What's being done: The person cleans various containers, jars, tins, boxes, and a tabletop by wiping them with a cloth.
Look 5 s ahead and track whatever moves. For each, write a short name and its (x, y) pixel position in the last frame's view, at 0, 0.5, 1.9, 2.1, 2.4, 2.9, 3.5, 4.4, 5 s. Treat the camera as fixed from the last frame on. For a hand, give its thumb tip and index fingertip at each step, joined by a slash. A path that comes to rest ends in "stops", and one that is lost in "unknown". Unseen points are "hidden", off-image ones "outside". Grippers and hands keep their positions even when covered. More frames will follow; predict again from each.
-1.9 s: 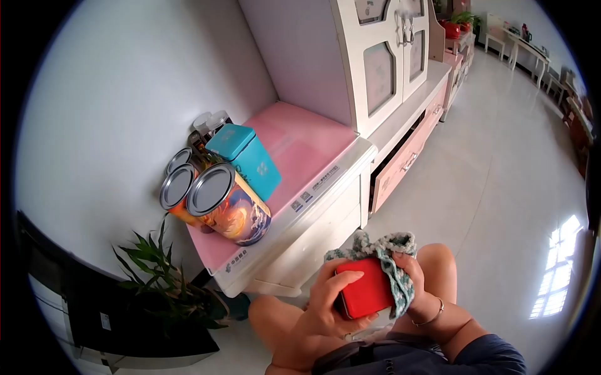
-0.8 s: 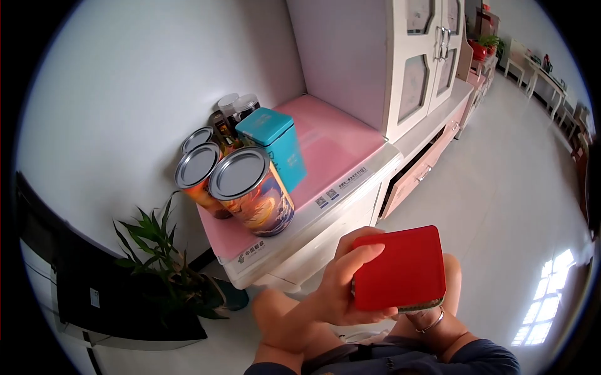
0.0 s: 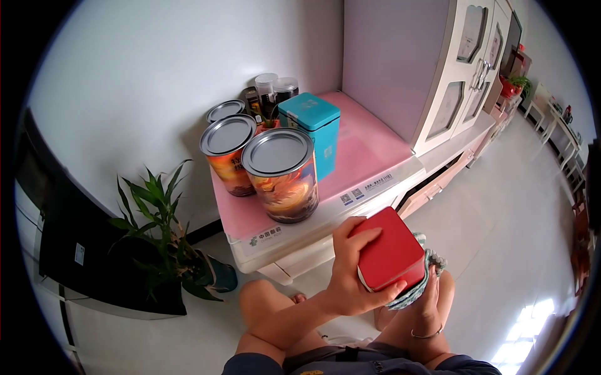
red rectangular tin: (389, 253) (425, 303) (401, 139) (390, 133) (378, 137) (379, 143) (380, 137) (381, 108) (338, 75)
green and white striped cloth: (420, 274) (376, 274) (354, 124) (338, 102) (320, 103) (320, 97) (341, 115) (405, 176) (354, 109)
left hand: (404, 283)/(377, 228) (418, 326)/(435, 287) (410, 187)/(399, 152) (405, 184)/(392, 151) (393, 175)/(386, 152) (394, 191)/(392, 162) (399, 185)/(383, 147) (397, 133)/(376, 99) (388, 143)/(369, 116)
right hand: (432, 267)/(418, 253) (433, 273)/(411, 265) (357, 128)/(358, 122) (342, 105)/(342, 103) (327, 105)/(320, 101) (319, 106)/(316, 100) (400, 170)/(392, 155) (379, 147)/(404, 100) (338, 87)/(356, 61)

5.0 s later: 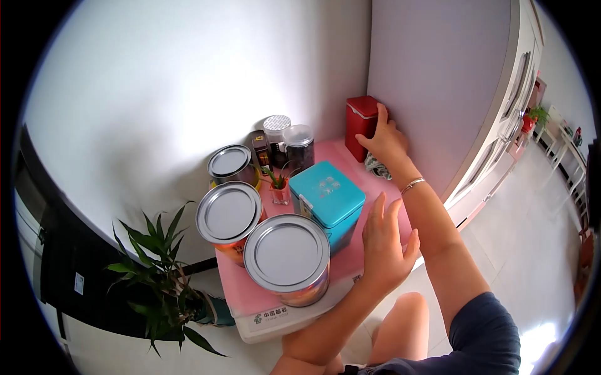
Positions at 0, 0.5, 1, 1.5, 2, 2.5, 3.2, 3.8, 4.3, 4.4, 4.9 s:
red rectangular tin: (362, 126) (359, 121) (370, 115) stops
green and white striped cloth: (377, 166) (373, 160) (397, 210) (386, 212) (376, 214) (368, 163) (364, 161) (352, 201) (330, 267) (313, 263) (347, 218)
teal rectangular tin: (328, 202) (328, 202) (328, 202) (321, 195) (354, 165) (338, 118) (334, 118) (338, 126) stops
large beige and purple can: (288, 260) (288, 260) (288, 260) (288, 260) (288, 260) (288, 260) (288, 260) (288, 260) (288, 260) (282, 261) (320, 256)
left hand: (413, 232)/(397, 201) (411, 231)/(400, 204) (418, 257)/(425, 249) (406, 235)/(386, 212) (393, 214)/(353, 185) (343, 143)/(342, 142) (338, 144)/(333, 143) (434, 256)/(442, 234) (241, 272)/(241, 243) (247, 275)/(247, 243) (322, 278)/(280, 236)
right hand: (360, 138)/(383, 107) (359, 132)/(378, 100) (374, 188)/(374, 163) (344, 226)/(342, 188) (359, 172)/(378, 147) (335, 124)/(354, 112) (348, 122)/(350, 105) (361, 206)/(366, 186) (327, 236)/(313, 225) (303, 250)/(292, 236) (360, 208)/(348, 203)

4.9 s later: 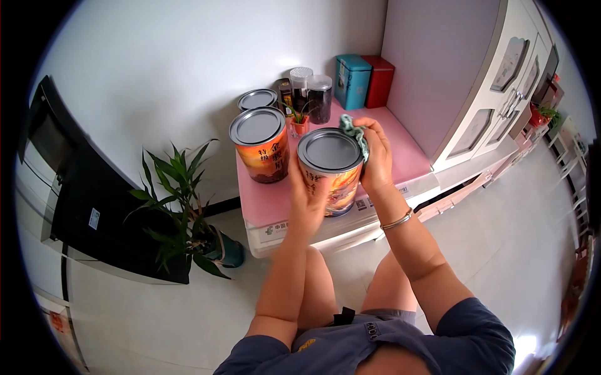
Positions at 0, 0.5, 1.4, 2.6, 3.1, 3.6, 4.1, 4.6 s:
green and white striped cloth: (355, 137) (392, 164) (408, 145) (396, 153) (341, 179) (361, 187) (414, 175) (411, 181)
large beige and purple can: (331, 171) (340, 169) (388, 106) (384, 98) stops
large orange can: (261, 144) (261, 144) (261, 144) (261, 144) (268, 144) (327, 136) (408, 124) (412, 122)
left hand: (333, 173)/(301, 145) (349, 186)/(296, 135) (393, 119)/(384, 90) (316, 102)/(298, 68) (272, 151)/(248, 128) (342, 148)/(316, 125) (418, 134)/(402, 108) (416, 132)/(401, 99)
right hand: (365, 131)/(356, 125) (413, 145)/(404, 136) (411, 113)/(412, 98) (387, 127)/(390, 128) (315, 167)/(317, 139) (346, 167)/(362, 136) (413, 146)/(429, 131) (426, 149)/(422, 144)

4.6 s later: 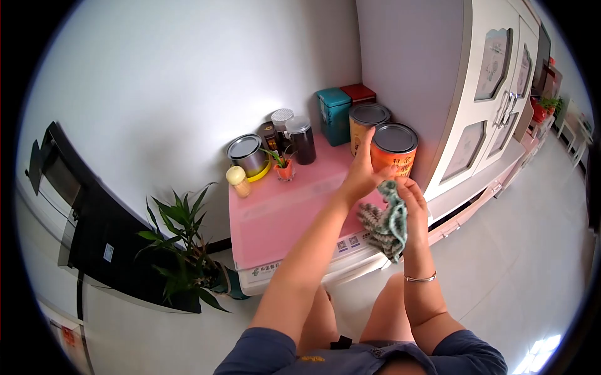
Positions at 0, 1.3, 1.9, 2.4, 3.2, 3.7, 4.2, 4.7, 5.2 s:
green and white striped cloth: (386, 221) (340, 209) (340, 204) (337, 209) (370, 316) (436, 311) (415, 338) (418, 342) (404, 322)
clear jar of dark tea: (301, 141) (301, 141) (300, 134) (306, 139) (395, 335) (397, 336) (397, 336) (377, 363) (375, 347)
left hand: (394, 165)/(376, 132) (272, 184)/(241, 164) (317, 147)/(290, 136) (320, 141)/(298, 143) (378, 328)/(382, 298) (398, 342)/(411, 320) (395, 352)/(402, 319) (392, 350)/(408, 342) (390, 322)/(397, 298)
right hand: (402, 185)/(398, 180) (333, 173)/(331, 175) (348, 164)/(344, 166) (348, 168)/(342, 167) (378, 315)/(378, 299) (456, 307)/(435, 287) (428, 328)/(438, 304) (437, 313)/(417, 311) (415, 316)/(422, 282)

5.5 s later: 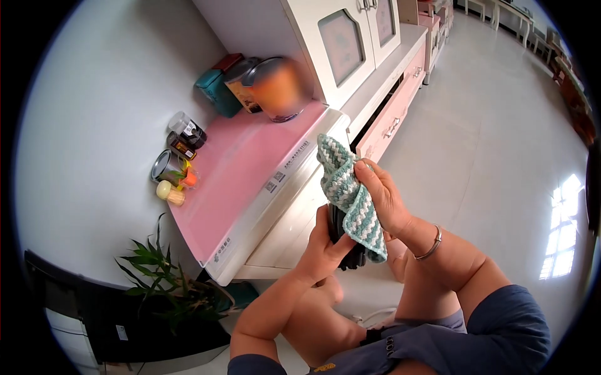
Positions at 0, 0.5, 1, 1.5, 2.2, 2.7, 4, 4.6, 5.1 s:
green and white striped cloth: (351, 197) (344, 179) (312, 186) (311, 182) (268, 197) (216, 211) (206, 202) (180, 183) (180, 193)
clear jar of dark tea: (346, 240) (231, 177) (203, 144) (206, 142) (198, 147) stops
left hand: (358, 234)/(341, 206) (262, 189)/(233, 175) (219, 144)/(201, 144) (220, 143)/(197, 145) (226, 210)/(227, 202) (171, 210)/(176, 207) (178, 223)/(178, 218) (121, 205)/(126, 205) (142, 241)/(138, 231)
right hand: (360, 163)/(345, 175) (347, 143)/(321, 151) (304, 155)/(287, 174) (301, 153)/(293, 172) (276, 154)/(257, 163) (242, 193)/(229, 172) (188, 152)/(187, 153) (172, 94)/(176, 99) (209, 113)/(214, 117)

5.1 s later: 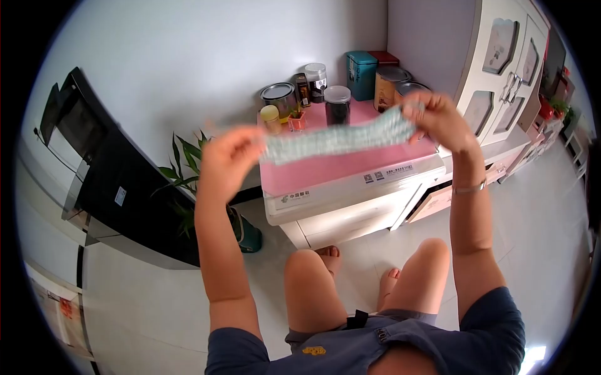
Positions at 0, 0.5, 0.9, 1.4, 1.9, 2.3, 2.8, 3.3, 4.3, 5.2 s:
green and white striped cloth: (338, 140) (342, 171) (342, 168) (362, 176) (416, 194) (423, 168) (413, 140) (407, 167) (414, 186) (402, 189)
clear jar of dark tea: (337, 106) (337, 106) (337, 106) (337, 106) (337, 106) (336, 107) (389, 149) (393, 211) (410, 224) (388, 190)
left hand: (261, 146)/(262, 136) (289, 152)/(290, 155) (299, 154)/(291, 152) (384, 160)/(378, 154) (412, 196)/(413, 176) (353, 117)/(329, 108) (405, 171)/(383, 147) (400, 213)/(402, 186) (411, 231)/(417, 210) (392, 195)/(393, 180)
right hand: (403, 109)/(398, 111) (384, 143)/(382, 146) (372, 141)/(377, 138) (375, 171)/(368, 170) (413, 172)/(401, 166) (427, 151)/(415, 146) (411, 146)/(404, 136) (416, 173)/(407, 172) (427, 190)/(419, 175) (404, 182)/(397, 166)

